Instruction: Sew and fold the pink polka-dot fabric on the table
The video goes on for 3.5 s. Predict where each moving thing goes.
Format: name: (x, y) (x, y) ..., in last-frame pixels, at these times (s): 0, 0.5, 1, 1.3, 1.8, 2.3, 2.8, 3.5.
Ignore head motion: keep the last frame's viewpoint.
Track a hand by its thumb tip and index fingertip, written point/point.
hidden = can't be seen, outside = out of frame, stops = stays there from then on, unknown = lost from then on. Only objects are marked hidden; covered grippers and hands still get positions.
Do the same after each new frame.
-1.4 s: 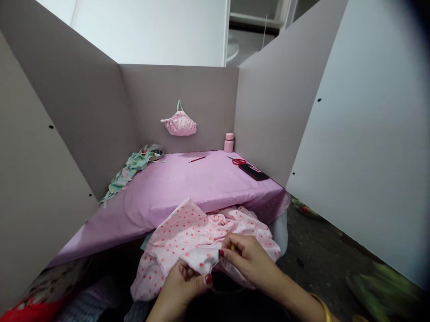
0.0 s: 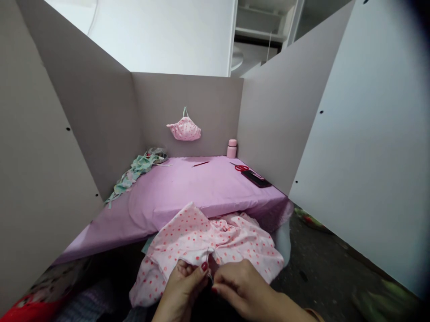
needle with white thread: (211, 278) (212, 270) (213, 268) (214, 262) (213, 265) (213, 267) (214, 268) (242, 213)
left hand: (212, 265)/(201, 264) (209, 263)/(202, 253) (211, 266)/(208, 257) (214, 266)/(214, 253) (212, 267)/(212, 259) (215, 268)/(214, 259) (216, 271)/(216, 262) (218, 277)/(215, 263)
right hand: (215, 287)/(215, 296) (215, 257)/(214, 265) (210, 256)/(213, 269) (213, 252)/(216, 265) (215, 256)/(215, 270) (213, 260)/(213, 275) (213, 256)/(215, 269) (240, 215)/(242, 220)

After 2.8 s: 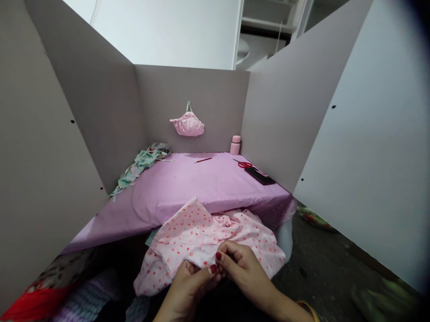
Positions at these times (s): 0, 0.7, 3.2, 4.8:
pink polka-dot fabric: (205, 237) (201, 243) (214, 230) (211, 237)
needle with white thread: (217, 263) (245, 209) (224, 206) (224, 206)
pink thread snips: (261, 173) (261, 173) (259, 167) (222, 255)
left hand: (220, 266)/(220, 257) (222, 272)/(219, 258) (214, 238)/(208, 243) (217, 251)/(211, 255)
right hand: (217, 251)/(219, 264) (245, 212)/(246, 217) (255, 173)/(255, 172) (230, 260)/(221, 270)

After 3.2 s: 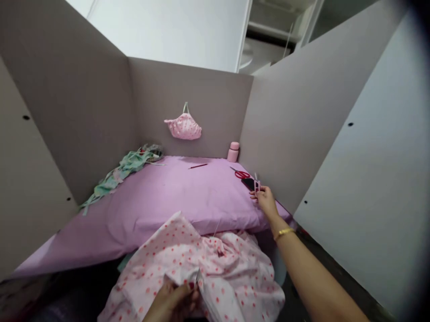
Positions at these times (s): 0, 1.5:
pink polka-dot fabric: (198, 267) (191, 287)
pink thread snips: (257, 184) (203, 320)
left hand: (197, 281)/(188, 285) (196, 313)/(188, 317)
right hand: (252, 190)/(252, 189) outside

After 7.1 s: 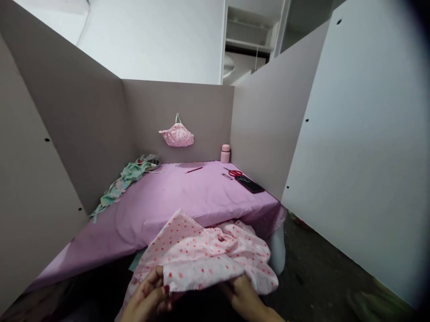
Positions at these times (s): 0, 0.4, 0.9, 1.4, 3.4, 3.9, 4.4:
pink polka-dot fabric: (205, 259) (205, 253) (199, 255) (168, 171) (182, 192) stops
right hand: (221, 282)/(217, 273) (261, 272)/(249, 252) (272, 260)/(263, 256) (351, 49)/(354, 51) (216, 179)/(214, 179) (216, 189)/(217, 186) (217, 191)/(218, 187)

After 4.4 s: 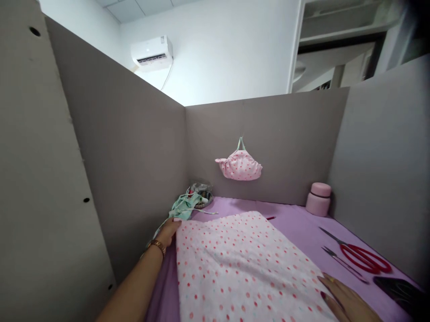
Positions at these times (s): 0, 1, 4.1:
pink polka-dot fabric: (242, 273) outside hidden
left hand: (180, 213)/(180, 213) (186, 318)/(201, 302) unknown
right hand: (323, 298)/(319, 281) outside/(344, 313) (267, 215)/(267, 215)

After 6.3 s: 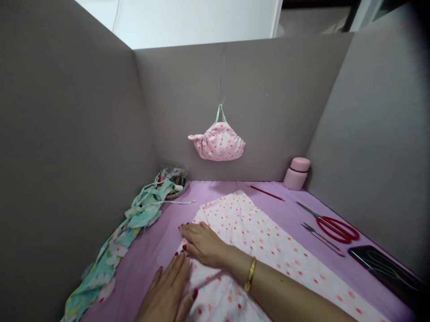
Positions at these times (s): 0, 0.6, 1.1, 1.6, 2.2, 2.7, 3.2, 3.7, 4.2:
pink polka-dot fabric: (255, 259) (256, 298) (267, 308) (268, 308) (250, 280) (245, 259) (237, 240) (241, 239) (236, 246)
right hand: (194, 229)/(192, 214) outside unknown

